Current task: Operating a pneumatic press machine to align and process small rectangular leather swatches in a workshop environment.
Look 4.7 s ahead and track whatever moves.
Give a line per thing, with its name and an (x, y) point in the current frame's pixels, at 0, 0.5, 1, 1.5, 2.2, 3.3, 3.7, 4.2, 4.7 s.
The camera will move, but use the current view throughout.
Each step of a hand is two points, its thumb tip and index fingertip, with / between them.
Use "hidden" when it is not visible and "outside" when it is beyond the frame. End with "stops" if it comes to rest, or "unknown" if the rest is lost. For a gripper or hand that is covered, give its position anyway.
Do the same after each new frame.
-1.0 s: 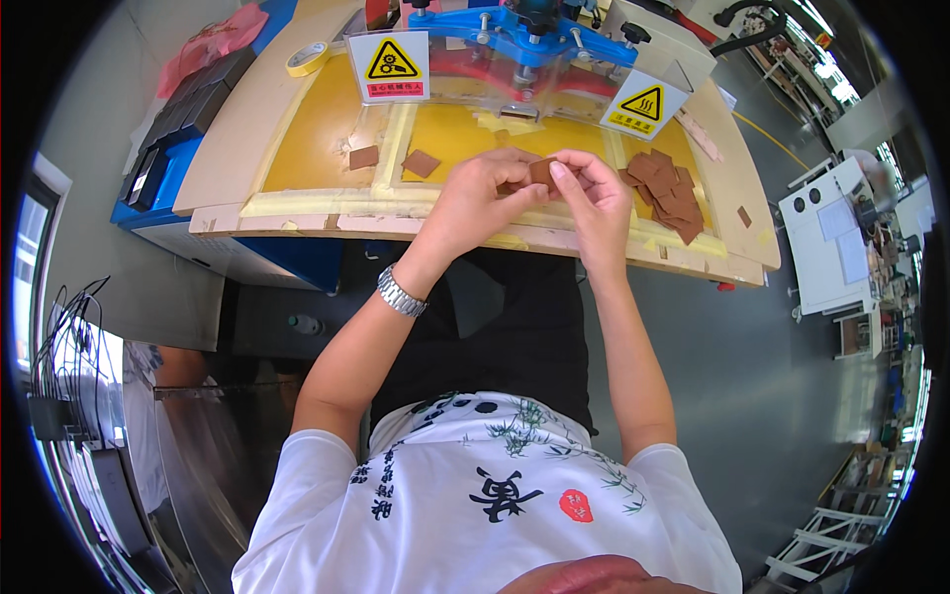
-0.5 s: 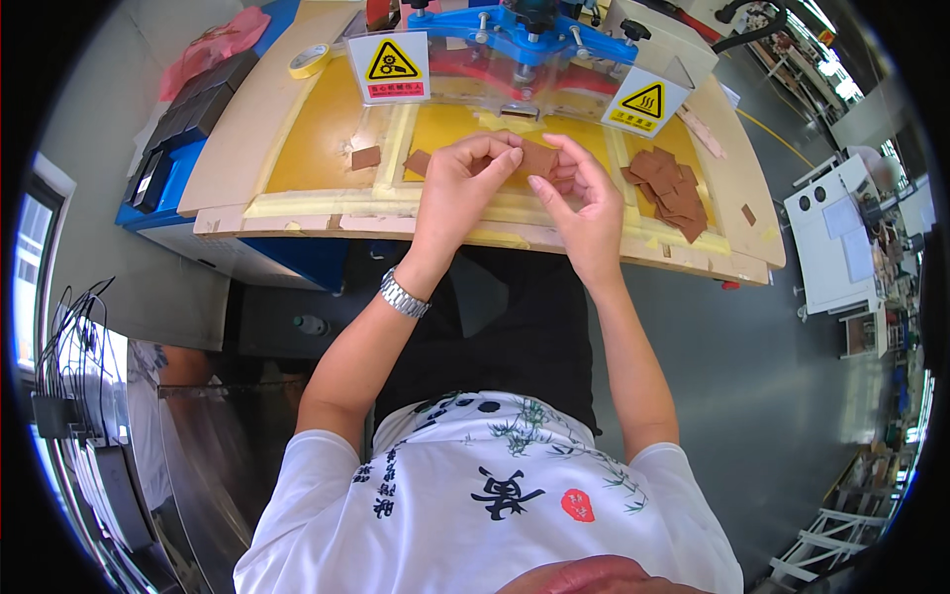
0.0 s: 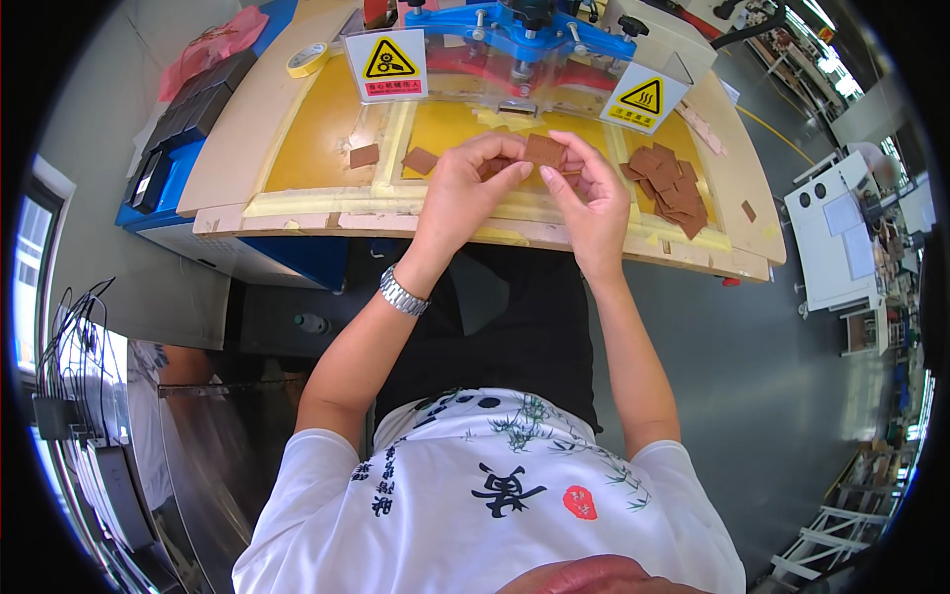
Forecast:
left hand: (528, 167)/(525, 155) (528, 167)/(526, 150) (529, 171)/(533, 131) stops

